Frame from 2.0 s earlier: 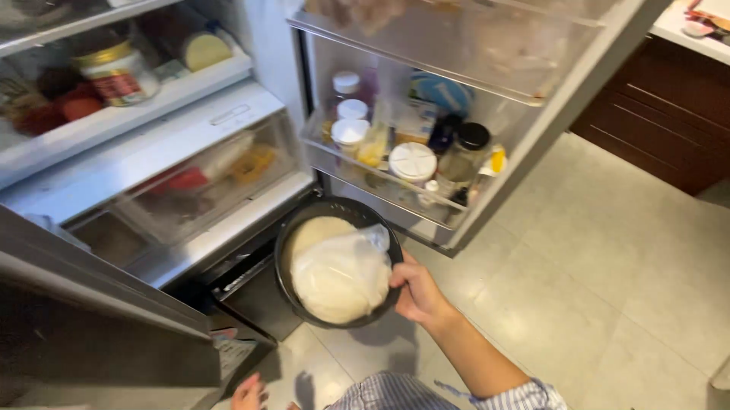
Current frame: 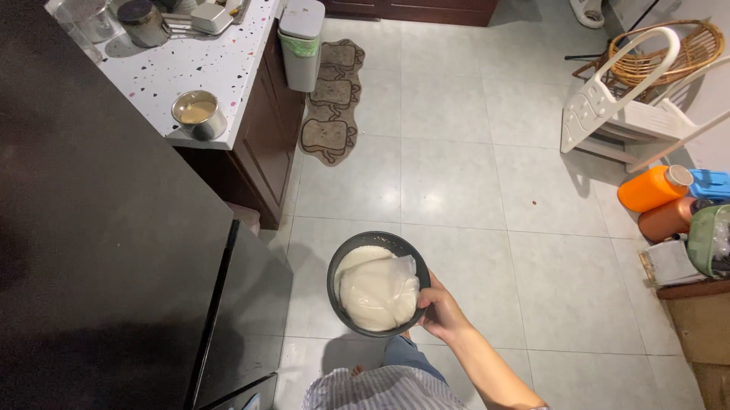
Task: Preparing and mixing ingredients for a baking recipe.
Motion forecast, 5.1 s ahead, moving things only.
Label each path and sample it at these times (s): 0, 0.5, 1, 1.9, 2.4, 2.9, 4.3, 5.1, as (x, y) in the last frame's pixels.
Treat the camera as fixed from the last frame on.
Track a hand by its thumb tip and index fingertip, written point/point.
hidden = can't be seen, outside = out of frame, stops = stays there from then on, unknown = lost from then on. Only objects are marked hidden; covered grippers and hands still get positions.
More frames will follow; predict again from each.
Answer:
black bowl with sugar and plastic bag: (378, 284) (409, 202) (424, 153) (449, 1) outside outside outside outside
right hand: (420, 302)/(410, 264) (448, 217)/(436, 185) (462, 161)/(448, 139) (469, 19)/(454, 31) outside outside outside outside

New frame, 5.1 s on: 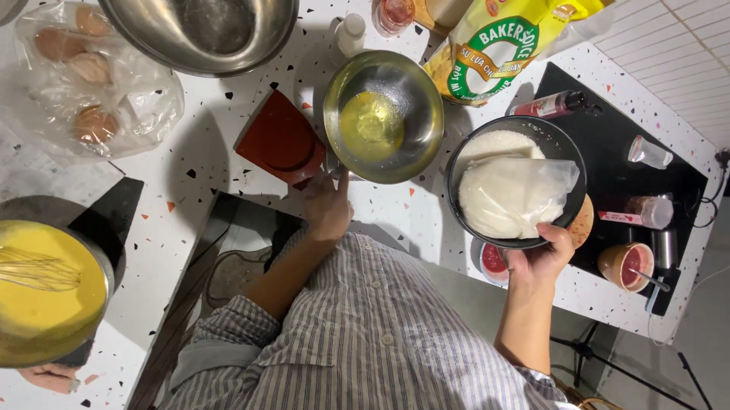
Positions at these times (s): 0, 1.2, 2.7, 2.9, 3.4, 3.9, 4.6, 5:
black bowl with sugar and plastic bag: (516, 181) (472, 149) (469, 147) (471, 147) (472, 144) (472, 143) stops
left hand: (343, 201)/(342, 163) (461, 213)/(496, 204) (463, 211)/(486, 189) (464, 209)/(488, 188) (465, 208)/(489, 185) (479, 208)/(487, 183) (480, 204)/(493, 178) (476, 202)/(491, 176)
right hand: (542, 227)/(542, 191) (533, 174)/(523, 157) (501, 173)/(527, 107) (502, 172)/(530, 105) (501, 169)/(534, 101) (498, 167)/(531, 96) stops

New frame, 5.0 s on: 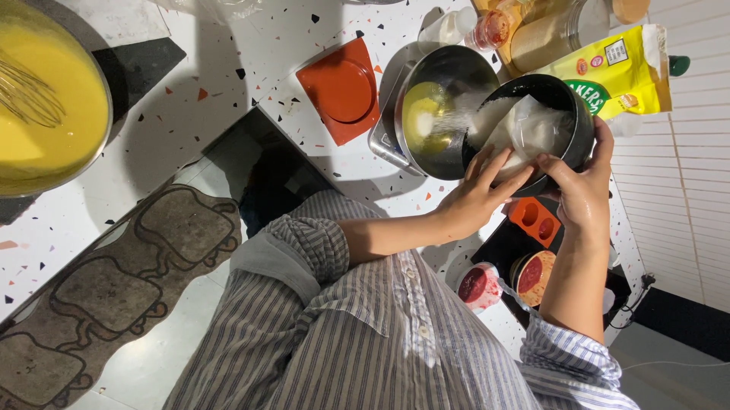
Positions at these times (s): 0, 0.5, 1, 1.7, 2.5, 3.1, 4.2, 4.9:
black bowl with sugar and plastic bag: (529, 136) (530, 135) (532, 135) (531, 134) (532, 135) (533, 135) (534, 139) (530, 162)
left hand: (498, 196)/(533, 170) (491, 195)/(532, 170) (491, 197)/(532, 171) (492, 196)/(532, 171) (495, 196)/(533, 171) (501, 196)/(535, 172) (505, 191)/(546, 174) (510, 204)/(514, 197)
right hand: (545, 160)/(590, 117) (544, 158)/(592, 114) (545, 158)/(592, 114) (543, 158)/(590, 114) (544, 159)/(591, 116) (544, 159)/(592, 115) (564, 173)/(574, 144) (541, 204)/(530, 179)

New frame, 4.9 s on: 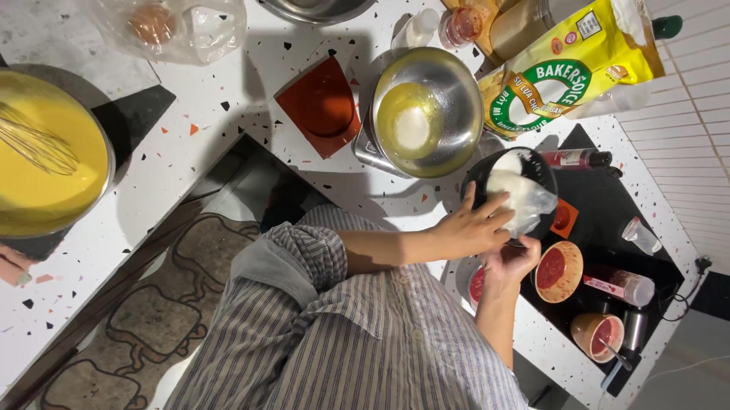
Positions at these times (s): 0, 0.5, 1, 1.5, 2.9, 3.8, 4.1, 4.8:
black bowl with sugar and plastic bag: (511, 196) (508, 175) hidden hidden hidden hidden hidden hidden
left hand: (490, 239)/(494, 232) (494, 221)/(492, 214) (400, 249)/(414, 240) (43, 378)/(8, 375) outside outside outside outside
right hand: (525, 238)/(516, 212) (524, 223)/(509, 200) unknown

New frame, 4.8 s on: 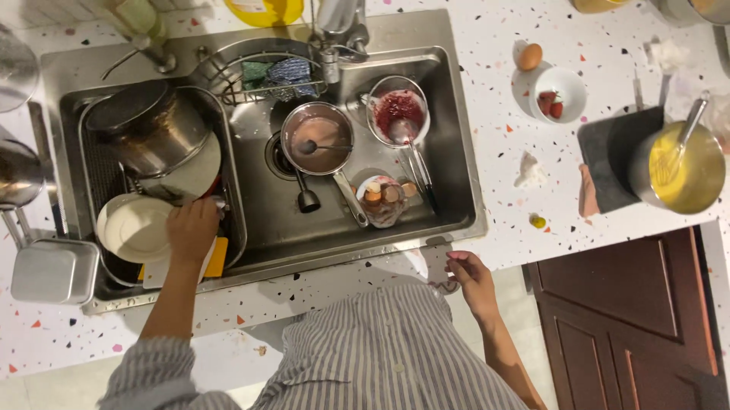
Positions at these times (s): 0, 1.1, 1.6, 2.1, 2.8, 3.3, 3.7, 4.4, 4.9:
metal spoon: (217, 205) (489, 267) (472, 267) (495, 273) outside outside outside outside outside
small red-stained patterned dish: (382, 200) (345, 175) (359, 163) (360, 127) (593, 226) outside outside outside outside
left hand: (214, 207)/(211, 205) (348, 163)/(347, 149) (349, 153)/(349, 148) (352, 129)/(352, 126) (580, 211)/(573, 203) outside/(721, 260) outside/(723, 256) outside outside
right hand: (453, 264)/(449, 255) (481, 292)/(479, 287) (468, 293)/(465, 289) (494, 300)/(494, 297) outside outside outside outside outside

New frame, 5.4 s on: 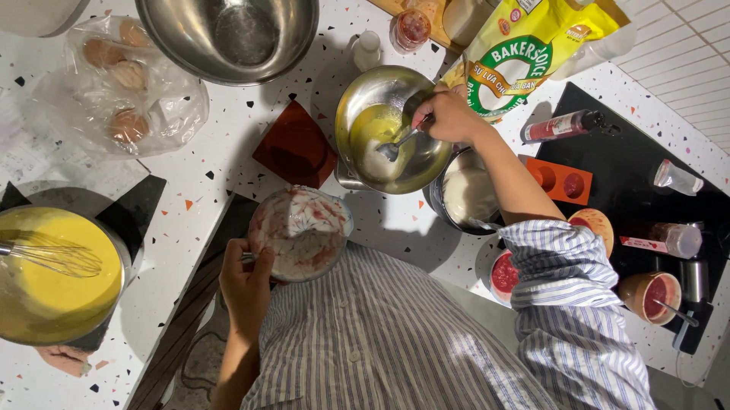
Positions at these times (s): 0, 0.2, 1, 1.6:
metal spoon: (399, 141) (399, 146) (391, 154) (366, 171)
small red-stained patterned dish: (299, 233) (299, 233) (342, 199) (329, 170)
left hand: (267, 249)/(259, 255) (268, 248)/(259, 255) (306, 208)/(299, 210) (293, 187)/(286, 185)
right hand: (426, 131)/(416, 128) (424, 131)/(417, 128) (430, 146)/(428, 136) (415, 176)/(406, 169)

